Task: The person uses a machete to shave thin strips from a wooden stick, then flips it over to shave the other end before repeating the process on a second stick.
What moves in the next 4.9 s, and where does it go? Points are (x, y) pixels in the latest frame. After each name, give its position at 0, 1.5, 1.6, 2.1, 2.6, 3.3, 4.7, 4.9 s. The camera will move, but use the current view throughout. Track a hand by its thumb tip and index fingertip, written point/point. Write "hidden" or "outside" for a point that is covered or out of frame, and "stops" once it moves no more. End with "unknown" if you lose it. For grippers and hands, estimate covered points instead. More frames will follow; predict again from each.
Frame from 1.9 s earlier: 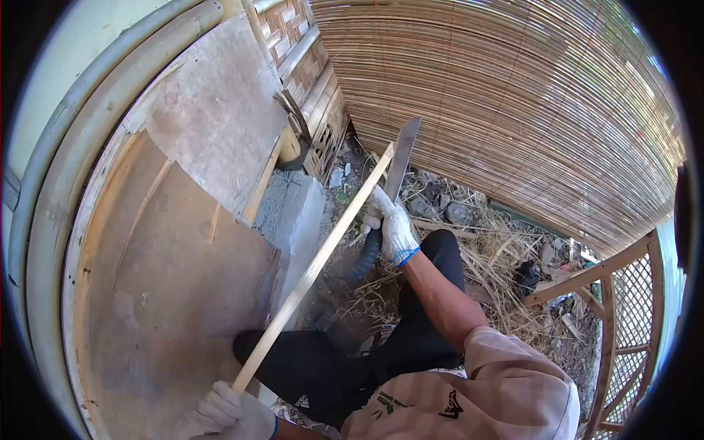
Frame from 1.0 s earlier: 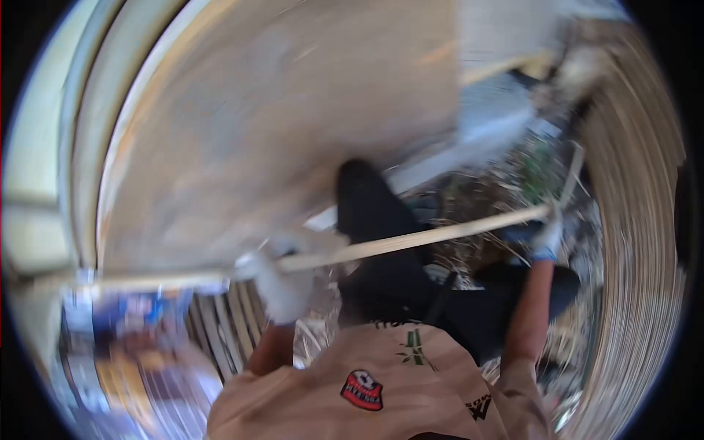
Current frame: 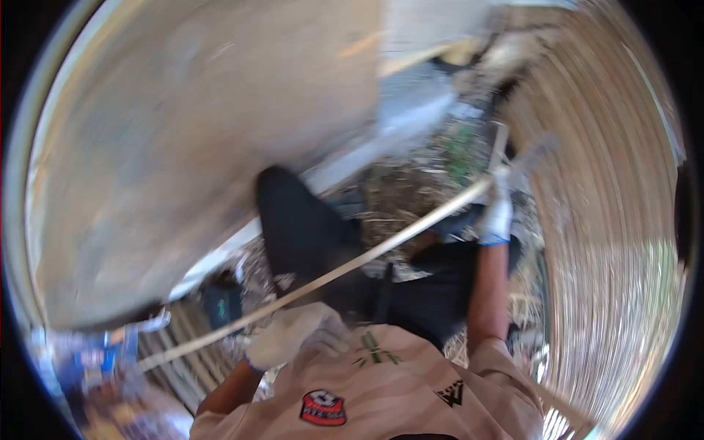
machete: (519, 167) (478, 150) (471, 159) (481, 168) (482, 168) (456, 197) (501, 183) (443, 205)
long pale bamboo strip: (341, 271) (436, 213) (440, 209) (437, 214) (434, 221) (433, 235) (437, 237) (430, 234)
left hand: (318, 303)/(339, 327) (421, 236)/(419, 230) (424, 229)/(422, 223) (422, 240)/(425, 224) (418, 244)/(428, 212) (419, 255)/(429, 233) (426, 247)/(414, 261) (423, 248)/(410, 257)
right hand: (500, 173)/(491, 169) (489, 191)/(501, 203) (477, 195)/(490, 207) (492, 211)/(504, 217) (496, 204)/(510, 216) (473, 232)/(487, 235) (512, 224)/(519, 233) (467, 238)/(486, 242)

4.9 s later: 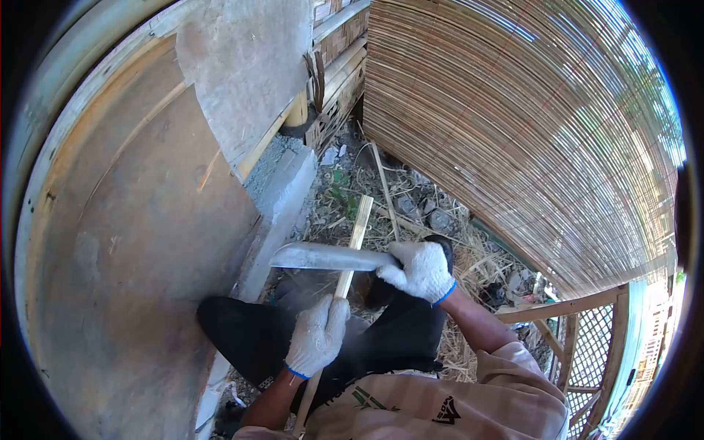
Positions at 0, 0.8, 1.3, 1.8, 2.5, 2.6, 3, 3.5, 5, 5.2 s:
machete: (341, 258) (341, 251) (332, 279) (346, 226) (399, 168) (381, 190) (352, 229) (375, 197) (367, 220) (360, 233)
long pale bamboo strip: (342, 289) (341, 289) (343, 297) (340, 291) (343, 300) (343, 298) (348, 300) (345, 305) (356, 312) (356, 311)
left hand: (343, 303)/(341, 315) (343, 304)/(340, 317) (343, 308)/(343, 325) (338, 305)/(343, 326) (340, 314)/(343, 334) (341, 313)/(345, 333) (344, 312)/(344, 329) (346, 320)/(344, 330) (350, 326)/(355, 354) (349, 322)/(353, 351)
right hand: (375, 270)/(396, 260) (369, 275)/(394, 262) (364, 296)/(390, 276) (370, 255)/(394, 247) (407, 204)/(412, 214) (402, 226)/(408, 229) (377, 257)/(402, 248) (396, 224)/(411, 227) (392, 258)/(408, 252) (389, 248)/(404, 245)

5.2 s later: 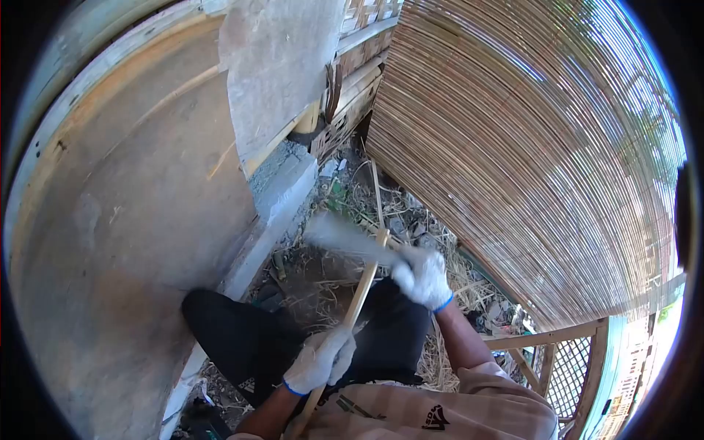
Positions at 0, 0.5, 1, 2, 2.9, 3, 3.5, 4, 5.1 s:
machete: (361, 244) (358, 266) (364, 274) (360, 262) (386, 222) (353, 265) (417, 202) (373, 240) (403, 223)
long pale bamboo strip: (351, 318) (351, 316) (355, 319) (359, 312) (358, 312) (357, 310) (351, 305) (364, 293) (352, 292)
left hand: (343, 328)/(344, 357) (341, 323)/(338, 356) (344, 326)/(340, 361) (355, 327)/(357, 354) (355, 326)/(354, 351) (356, 323)/(356, 349) (349, 319)/(346, 341) (362, 308)/(360, 319) (353, 305)/(359, 298)
right hand: (388, 261)/(400, 261) (381, 280)/(400, 271) (383, 281)/(401, 269) (390, 276)/(408, 265) (407, 251)/(412, 254) (384, 283)/(405, 271) (432, 228)/(432, 233) (400, 248)/(419, 241) (405, 262)/(407, 262)

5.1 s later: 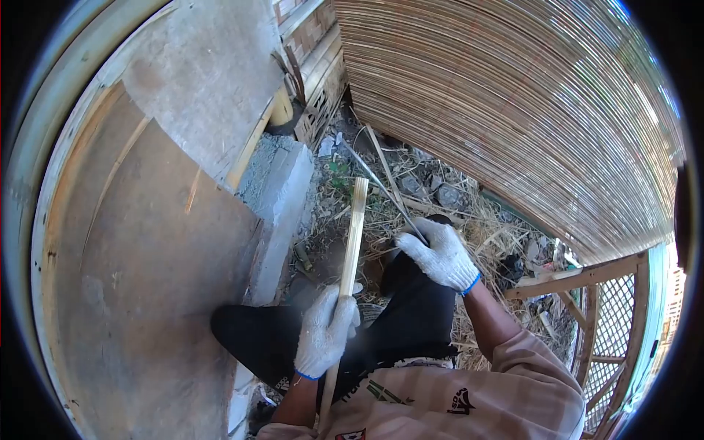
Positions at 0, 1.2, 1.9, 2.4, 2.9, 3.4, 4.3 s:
machete: (387, 196) (308, 255) (307, 275) (370, 139) (316, 270) (373, 150) (344, 174)
long pale bamboo strip: (347, 285) (333, 284) (336, 292) (342, 304) (338, 290) (346, 307) (351, 295)
left hand: (348, 299)/(357, 288) (335, 296)/(335, 294) (340, 301)/(338, 289) (342, 317)/(346, 314) (339, 301)/(341, 301) (343, 322)/(346, 327) (353, 310)/(347, 308)
right hand: (396, 240)/(404, 236) (346, 279)/(347, 241) (361, 298)/(343, 260) (398, 189)/(397, 168) (364, 294)/(346, 261) (404, 191)/(405, 163) (383, 216)/(376, 187)

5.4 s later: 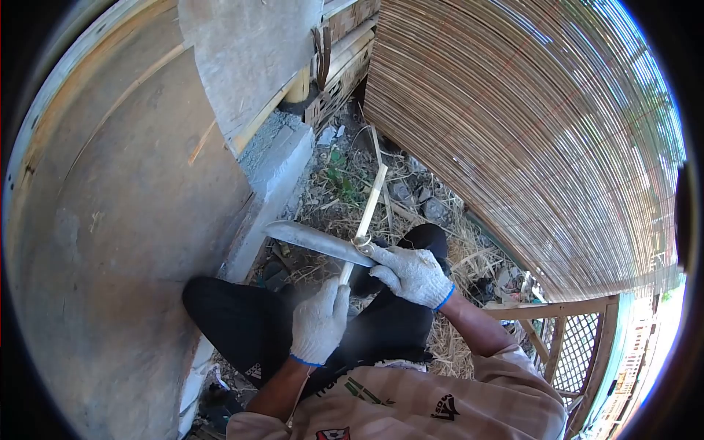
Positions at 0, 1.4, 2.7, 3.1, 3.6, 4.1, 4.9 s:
machete: (328, 245) (327, 251) (358, 205) (359, 238) (356, 214) (327, 271) (440, 149)
long pale bamboo strip: (345, 275) (347, 279) (349, 268) (353, 279) (348, 281) (347, 292) (346, 304)
left hand: (347, 289)/(340, 290) (347, 295)/(338, 287) (348, 282)/(348, 284) (351, 287)/(350, 299) (348, 292)/(342, 300) (350, 298)/(348, 294) (347, 315)/(347, 310)
right hand: (374, 272)/(367, 245) (371, 280)/(362, 247) (397, 243)/(396, 211) (399, 277)/(397, 238) (397, 255)/(396, 220) (379, 297)/(372, 261) (451, 192)/(456, 170)

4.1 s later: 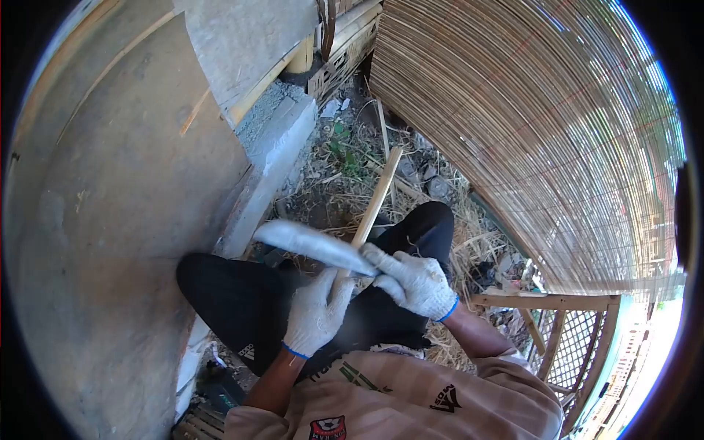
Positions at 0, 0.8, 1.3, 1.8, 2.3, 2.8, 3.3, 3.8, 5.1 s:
machete: (324, 249) (450, 124) (318, 253) (398, 182) (335, 258) (339, 255) (372, 175) (342, 242) (432, 129)
long pale bamboo strip: (345, 272) (344, 285) (350, 243) (345, 273) (358, 252) (361, 248) (353, 273) (349, 269) (359, 288)
left hand: (348, 278)/(346, 274) (344, 296)/(344, 291) (346, 280)/(342, 269) (351, 287)/(344, 285) (355, 274)/(354, 278) (356, 275)/(352, 271) (353, 281)/(349, 290) (348, 277)/(345, 287) (357, 298)/(359, 307)
right hand: (379, 278)/(373, 239) (460, 170)/(466, 147) (368, 282)/(357, 246) (425, 236)/(429, 203) (375, 280)/(373, 248) (361, 275)/(374, 247) (394, 199)/(403, 183) (373, 269)/(377, 229) (446, 164)/(455, 149)

